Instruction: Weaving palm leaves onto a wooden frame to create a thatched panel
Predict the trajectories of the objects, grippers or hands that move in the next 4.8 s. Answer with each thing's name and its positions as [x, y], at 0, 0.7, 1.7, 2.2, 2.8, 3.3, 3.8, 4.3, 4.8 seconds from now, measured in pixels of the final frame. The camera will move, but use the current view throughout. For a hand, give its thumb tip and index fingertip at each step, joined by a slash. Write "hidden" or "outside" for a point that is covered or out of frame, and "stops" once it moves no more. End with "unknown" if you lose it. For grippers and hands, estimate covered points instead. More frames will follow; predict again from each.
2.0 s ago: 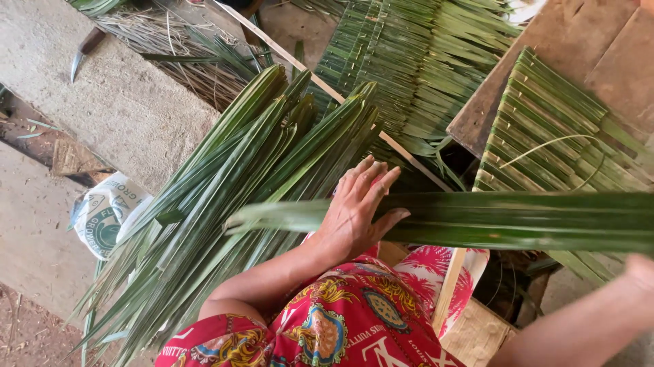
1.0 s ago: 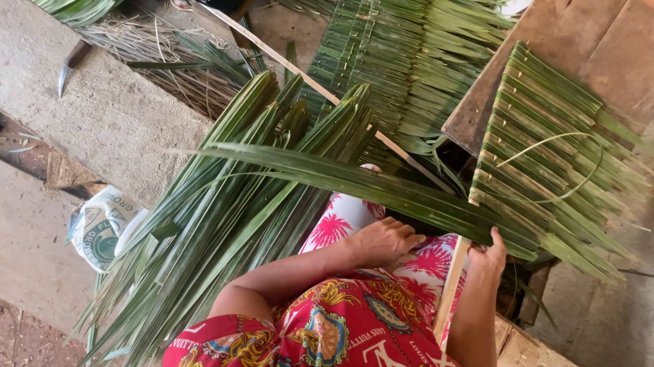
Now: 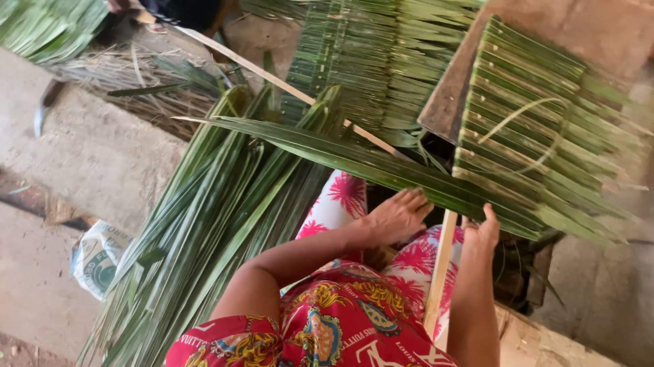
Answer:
layered pair of green palm leaves: [388, 169] [374, 177] [379, 179] [383, 183] [465, 206] [487, 207] [501, 208] [500, 216] [498, 216]
thatched palm panel on a wooden slat: [526, 122] [526, 122] [526, 122] [526, 122] [526, 122] [522, 115] [523, 111] [525, 114] [523, 104]
left hand: [428, 226]/[430, 203] [438, 207]/[445, 178] [432, 185]/[424, 183] [454, 190]/[426, 188] [447, 189]/[434, 190] [453, 182]/[441, 181] [450, 183]/[437, 179] [452, 184]/[436, 181] [437, 190]/[433, 191]
right hand: [491, 198]/[490, 206] [477, 195]/[477, 203] [460, 187]/[462, 197] [456, 191]/[460, 199] [453, 194]/[453, 203] [513, 212]/[482, 220] [531, 211]/[505, 210] [500, 201]/[494, 216] [496, 201]/[488, 216]

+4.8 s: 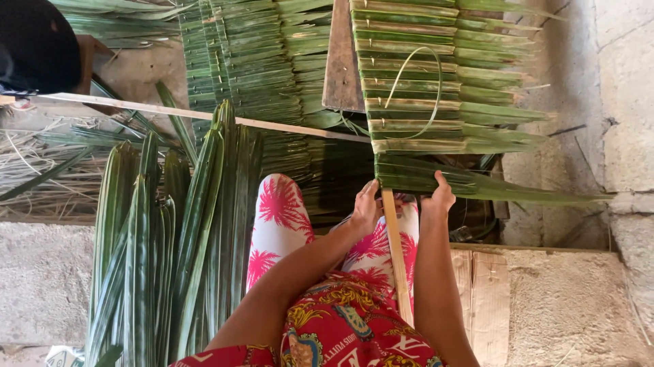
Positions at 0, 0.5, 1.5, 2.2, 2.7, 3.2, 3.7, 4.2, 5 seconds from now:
layered pair of green palm leaves: [445, 180] [438, 187] [433, 170] [433, 166] [436, 171] [436, 167] [434, 168] stops
thin pale green stitching strip: [426, 48] [426, 48] [426, 48] [426, 48] [426, 48] [426, 48] [409, 53] [400, 146] [397, 177]
left hand: [377, 178]/[377, 178] [378, 160]/[376, 162] [372, 178]/[400, 198] [374, 150]/[369, 159] [383, 144]/[371, 143] [375, 136]/[362, 131] [380, 104]/[373, 103] [381, 140]/[373, 136] [384, 144]/[378, 142]
right hand: [441, 164]/[441, 180] [440, 174]/[438, 189] [440, 155]/[443, 169] [436, 150]/[438, 165] [409, 148]/[413, 150] [399, 156]/[393, 156] [395, 154]/[397, 165] stops

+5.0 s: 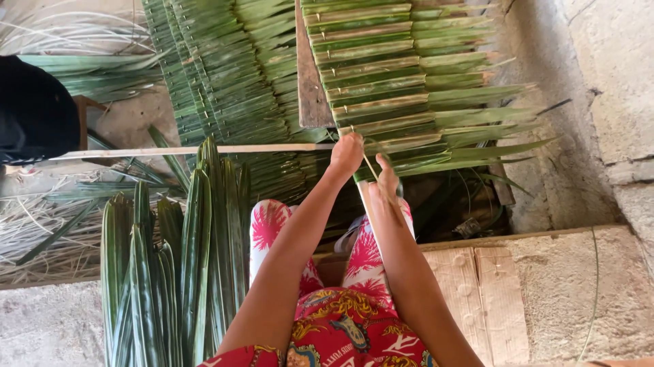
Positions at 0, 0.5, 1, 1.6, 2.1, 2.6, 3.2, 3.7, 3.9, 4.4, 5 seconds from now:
layered pair of green palm leaves: [414, 163] [415, 167] [415, 166] [412, 163] [414, 164] [411, 169] [413, 170] [419, 169] [420, 170] [425, 171] [436, 182]
thatched palm panel on a wooden slat: [393, 80] [395, 78] [394, 78] [394, 77] [395, 79] [393, 83] [390, 84] [392, 83] [398, 84] [395, 91] [402, 101]
thin pale green stitching strip: [376, 177] [381, 117] [372, 157] [374, 143] [373, 143] [372, 148] [368, 147] [375, 128] [385, 119] [385, 132] [384, 124]
left hand: [365, 146]/[358, 145] [351, 151]/[348, 150] [358, 200]/[357, 201] [359, 181]/[360, 173] [360, 181]/[365, 176] [361, 183]/[362, 181] [368, 167]/[364, 167] [388, 93]/[388, 84] [383, 55]/[377, 37] [379, 118]/[371, 116] [378, 165]/[376, 163]
right hand: [378, 152]/[380, 161] [380, 155]/[378, 162] [380, 153]/[386, 165] [380, 150]/[386, 162] [379, 153]/[385, 164] [377, 157]/[384, 167] [378, 160]/[382, 169] [379, 159]/[381, 168] [382, 160]/[384, 167] [385, 161]/[392, 176] [388, 172]/[390, 176]

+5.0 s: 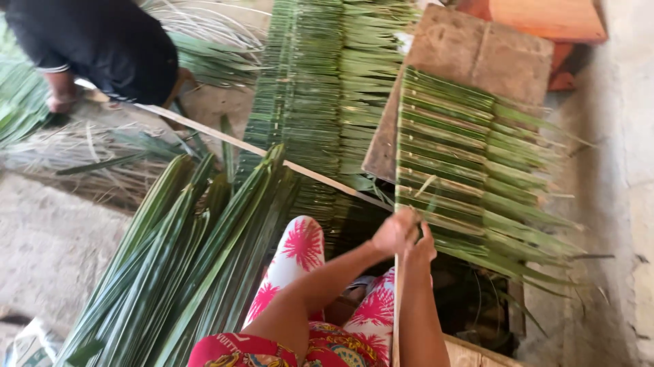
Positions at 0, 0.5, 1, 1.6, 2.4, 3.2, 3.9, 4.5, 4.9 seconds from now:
layered pair of green palm leaves: [465, 249] [467, 244] [468, 259] [460, 261] [471, 254] [444, 231] [373, 260] stops
thatched palm panel on a wooden slat: [460, 165] [461, 162] [459, 174] [456, 176] [463, 166] [434, 162] [365, 194] stops
thin pale green stitching strip: [433, 178] [446, 159] [439, 193] [439, 195] [442, 160] stops
short blunt-ended palm leaf: hidden hidden hidden hidden hidden [172, 228] [223, 260] [248, 281] [254, 281]
left hand: [417, 211]/[415, 209] [433, 207]/[440, 208] [432, 257]/[438, 256] [436, 269]/[441, 269] [278, 255]/[276, 245] [179, 254]/[149, 245] [250, 259]/[232, 234] [226, 259]/[215, 251] [161, 228]/[148, 226]
right hand: [420, 222]/[419, 227] [419, 225]/[419, 226] [453, 267]/[460, 266] [432, 238]/[444, 242] [440, 223]/[427, 229] [422, 225]/[417, 226] [297, 244]/[287, 225] [264, 255]/[258, 240] [264, 258]/[259, 244]

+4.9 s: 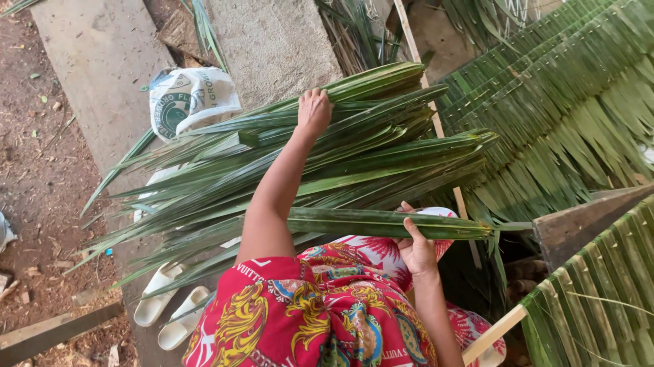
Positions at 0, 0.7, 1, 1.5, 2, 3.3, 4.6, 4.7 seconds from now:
short blunt-ended palm leaf: [378, 223] [367, 224] [370, 226] [374, 223] [374, 223] [398, 226] [383, 224] [382, 224]
pointed yellow-green palm leaf: [307, 100] [306, 104] [306, 106] [294, 107] [289, 91] hidden hidden hidden
left hand: [332, 106]/[325, 96] [338, 104]/[336, 103] [331, 95]/[338, 93] [334, 89]/[347, 81] [359, 66]/[371, 64] [367, 196]/[360, 175] [343, 143]/[345, 134] [345, 139]/[348, 129]
right hand: [407, 218]/[406, 202] [407, 220]/[405, 206] [409, 220]/[407, 206] [413, 220]/[410, 205] [412, 222]/[409, 207] [398, 230]/[402, 213] [402, 228]/[411, 214] [402, 227]/[411, 213]

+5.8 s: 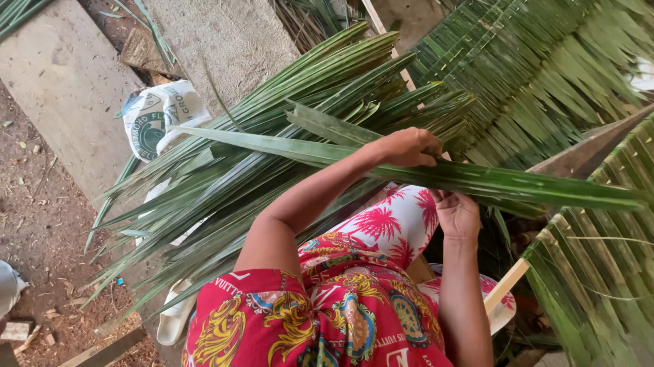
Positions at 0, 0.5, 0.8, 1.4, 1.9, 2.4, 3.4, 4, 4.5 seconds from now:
short blunt-ended palm leaf: [393, 151] [376, 128] [436, 157] [436, 168] [424, 177] [445, 227] [485, 247] [481, 217] [497, 225]
long pointed green palm leaf: [419, 171] [368, 174] [380, 178] [377, 179] [367, 181] [407, 218] [424, 202] [424, 174] [437, 183]
left hand: [436, 168]/[439, 159] [412, 139]/[423, 129] [431, 160]/[444, 144] [434, 171]/[446, 157] [430, 179]/[442, 168] [433, 294]/[422, 285] [435, 289]/[427, 281] [487, 260]/[487, 255] [497, 228]/[502, 219]
right hand: [460, 188]/[459, 178] [465, 186]/[449, 172] [449, 184]/[447, 176] [456, 185]/[446, 185] [455, 190]/[450, 190] [458, 256]/[476, 254] [521, 277]/[509, 279] [528, 248]/[502, 254] [527, 248]/[516, 253]

